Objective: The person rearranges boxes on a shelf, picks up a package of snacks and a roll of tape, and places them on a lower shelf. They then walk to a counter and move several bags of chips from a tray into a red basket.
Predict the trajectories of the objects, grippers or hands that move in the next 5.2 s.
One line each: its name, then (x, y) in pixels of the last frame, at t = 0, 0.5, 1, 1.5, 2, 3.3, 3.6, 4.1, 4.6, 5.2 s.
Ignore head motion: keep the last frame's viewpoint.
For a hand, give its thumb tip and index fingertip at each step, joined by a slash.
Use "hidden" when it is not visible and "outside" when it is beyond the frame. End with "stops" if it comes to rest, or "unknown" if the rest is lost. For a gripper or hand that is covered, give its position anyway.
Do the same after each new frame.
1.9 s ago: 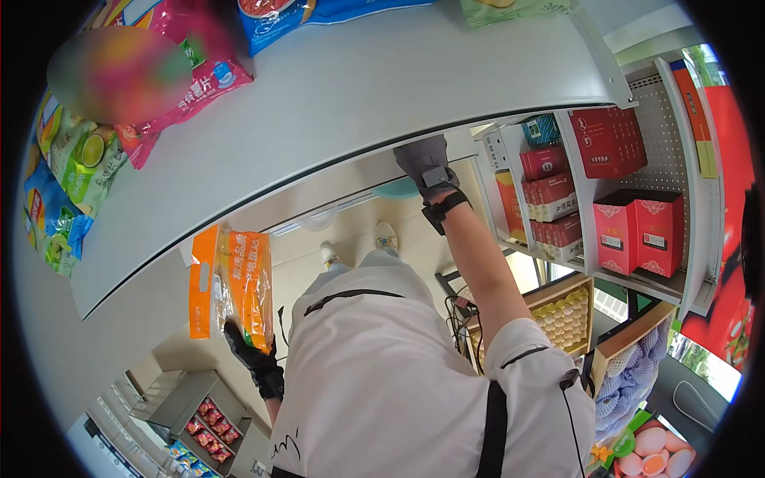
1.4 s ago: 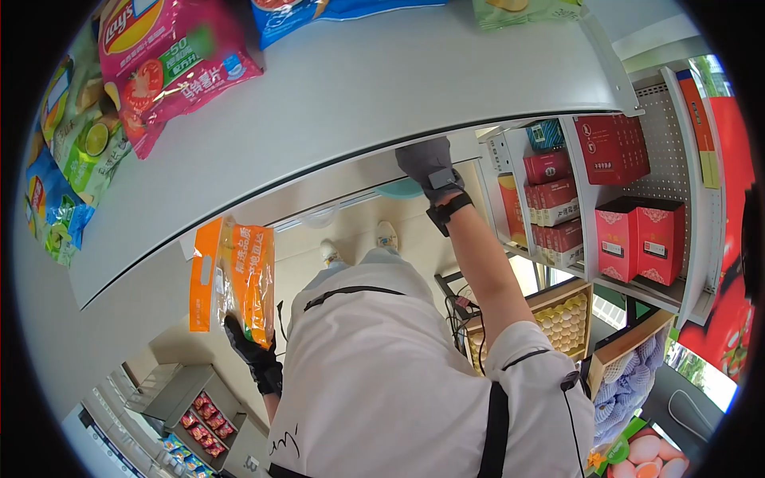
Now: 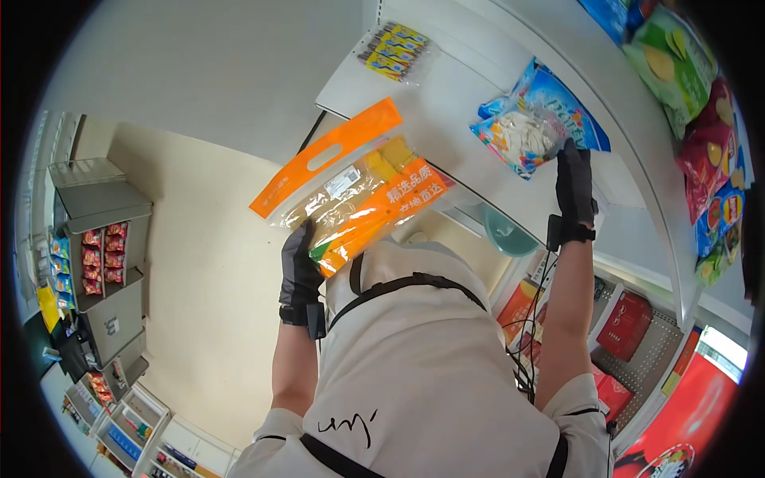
orange and clear bag of corn: (353, 194) (350, 186) (361, 189) (372, 193) (382, 197) (349, 184) (347, 182) (342, 185) (343, 182) (344, 177)
blue bag of white candy: (535, 125) (542, 149) (541, 164) (526, 167) stops
small yellow snack pack: (385, 66) (385, 66) (385, 66) (385, 66) hidden hidden hidden hidden hidden (531, 219)
right hand: (565, 149)/(565, 136) (589, 163)/(589, 147) (586, 166)/(591, 154) (556, 151)/(561, 144) (562, 196)/(566, 183) (458, 138)/(451, 125) (448, 124)/(449, 102) (441, 113)/(451, 101) (437, 116)/(444, 105) (515, 238)/(511, 201)

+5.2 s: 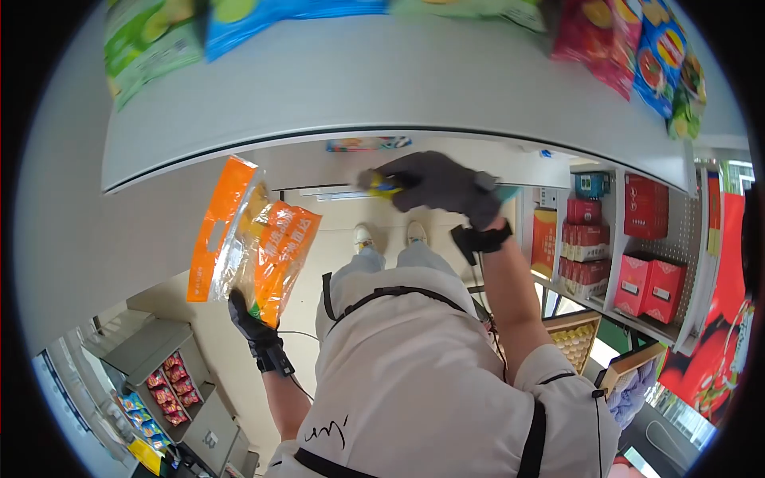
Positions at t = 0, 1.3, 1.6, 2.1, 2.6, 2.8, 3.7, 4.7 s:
small yellow snack pack: (382, 184) hidden hidden hidden (481, 99) (481, 99) hidden hidden
small yellow snack pack: (260, 121) (260, 121) (260, 121) (260, 121) (299, 102) (304, 103) hidden hidden
right hand: (400, 208)/(380, 174) (417, 102)/(416, 92) (401, 122)/(400, 109) (287, 179)/(276, 158) (308, 122)/(308, 102) (311, 115)/(312, 101) (470, 155)/(475, 143) (457, 134)/(457, 122)

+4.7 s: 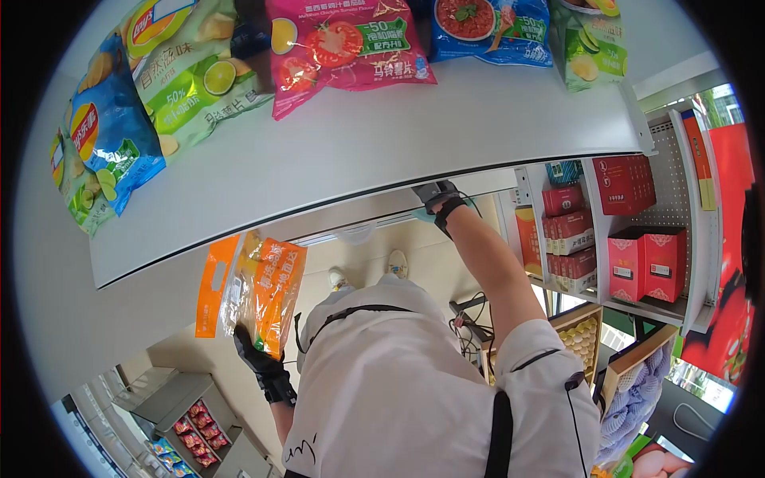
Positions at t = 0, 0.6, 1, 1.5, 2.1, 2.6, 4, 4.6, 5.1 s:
small yellow snack pack: hidden hidden hidden hidden hidden hidden hidden (243, 165) (261, 164)
right hand: (408, 159)/(407, 148) (408, 180)/(404, 170) (389, 184)/(389, 172) (395, 165)/(399, 160) (373, 172)/(378, 167) (382, 158)/(384, 153) (289, 221)/(275, 209) (255, 180)/(246, 161) (270, 177)/(263, 164)

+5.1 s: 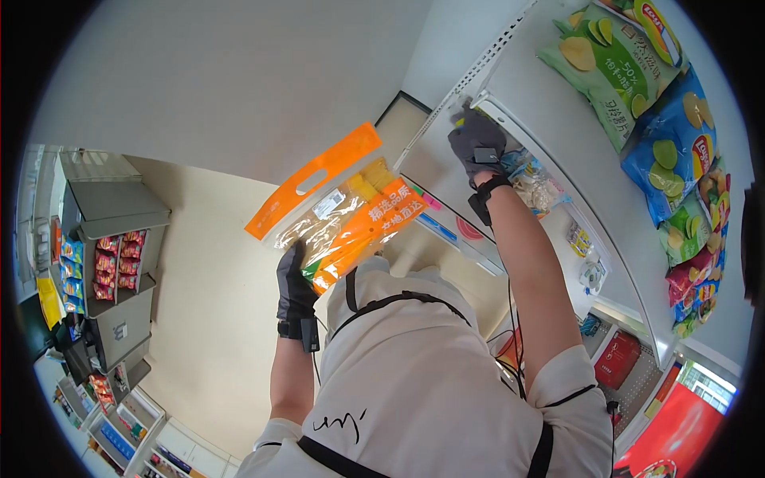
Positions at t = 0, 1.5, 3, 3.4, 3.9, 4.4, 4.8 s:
orange and clear bag of corn: (338, 209) (404, 251) (386, 230) (358, 226) stops
small yellow snack pack: (457, 104) (457, 104) (457, 104) (457, 104) (475, 121) (480, 120) (478, 137)
left hand: (297, 242)/(309, 234) (374, 292)/(378, 277) (341, 268)/(348, 257) (316, 257)/(325, 246) (325, 259)/(333, 248) stops
right hand: (452, 135)/(454, 118) (558, 275)/(562, 272) (532, 270)/(538, 248) (443, 157)/(453, 127) (467, 141)/(478, 118) (491, 133)/(493, 123) (473, 144)/(478, 134)

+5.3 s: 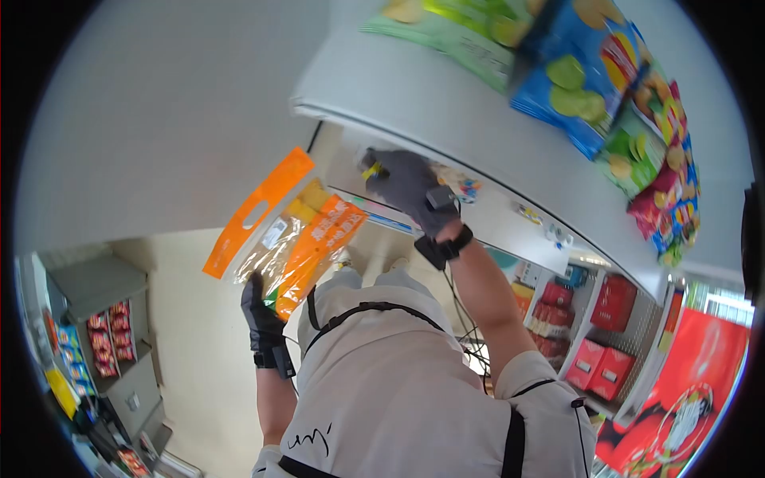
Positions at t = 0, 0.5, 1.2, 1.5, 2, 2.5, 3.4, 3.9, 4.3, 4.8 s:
orange and clear bag of corn: (287, 234) (306, 253) (344, 264) (347, 260) (340, 265) (332, 266) (333, 248) (308, 249) (301, 244) (299, 238)
blue bag of white candy: (458, 183) (458, 183) (458, 183) (458, 183) (458, 183) (458, 183) (458, 183) (458, 183) (458, 183) (470, 254)
small yellow snack pack: (373, 170) (511, 252) hidden hidden hidden hidden hidden hidden hidden hidden
left hand: (250, 276)/(262, 264) (271, 288)/(284, 275) (320, 304)/(321, 286) (324, 296)/(327, 280) (320, 297)/(322, 280) (318, 306)/(310, 290) (283, 283)/(295, 268) (258, 276)/(272, 264) (258, 276)/(273, 258) (262, 282)/(274, 262)
right hand: (373, 180)/(368, 161) (506, 253)/(509, 243) (501, 250)/(507, 240) (499, 242)/(503, 236) (490, 261)/(489, 245) (482, 262)/(483, 247) (481, 269)/(480, 248) (393, 262)/(373, 245) (446, 254)/(445, 241) (493, 209)/(496, 199)

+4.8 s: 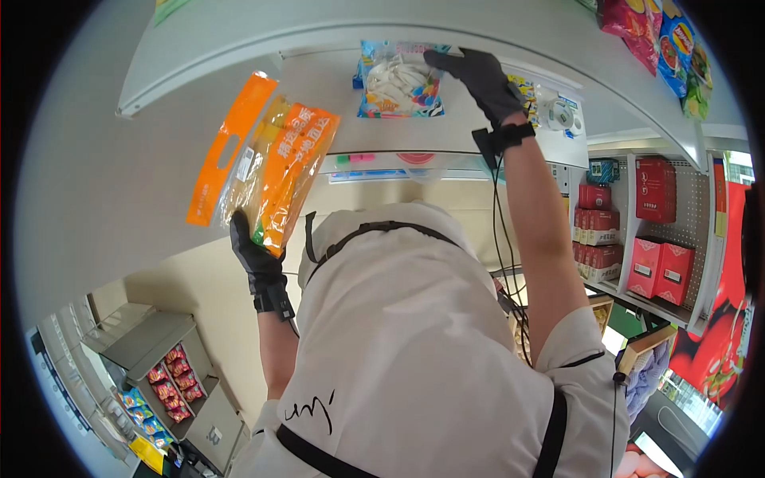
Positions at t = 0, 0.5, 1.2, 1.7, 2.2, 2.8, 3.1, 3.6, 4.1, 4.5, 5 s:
orange and clear bag of corn: (264, 164) (262, 173) (258, 172) (259, 172) (260, 174) (264, 181) (262, 183) (322, 241) (302, 162) (303, 164) (315, 161)
blue bag of white candy: (400, 80) (387, 68) (413, 79) (407, 83) (407, 83) (423, 112) (441, 126) stops
left hand: (236, 214)/(249, 196) (237, 222)/(249, 206) (233, 218)/(246, 203) (235, 217)/(247, 202) (235, 218)/(247, 203) (233, 219)/(247, 201) (222, 217)/(237, 201) (258, 221)/(257, 201) (250, 179)/(247, 163) (239, 160)/(235, 160) (272, 169)/(257, 163)
right hand: (432, 55)/(439, 54) (428, 36)/(421, 25) (472, 53)/(477, 45) (481, 60)/(491, 47) (445, 99)/(448, 88) (404, 123)/(397, 99) (362, 143)/(354, 132) (370, 207)/(368, 191) (346, 171)/(351, 152) (339, 176)/(344, 154) (346, 165)/(348, 152)

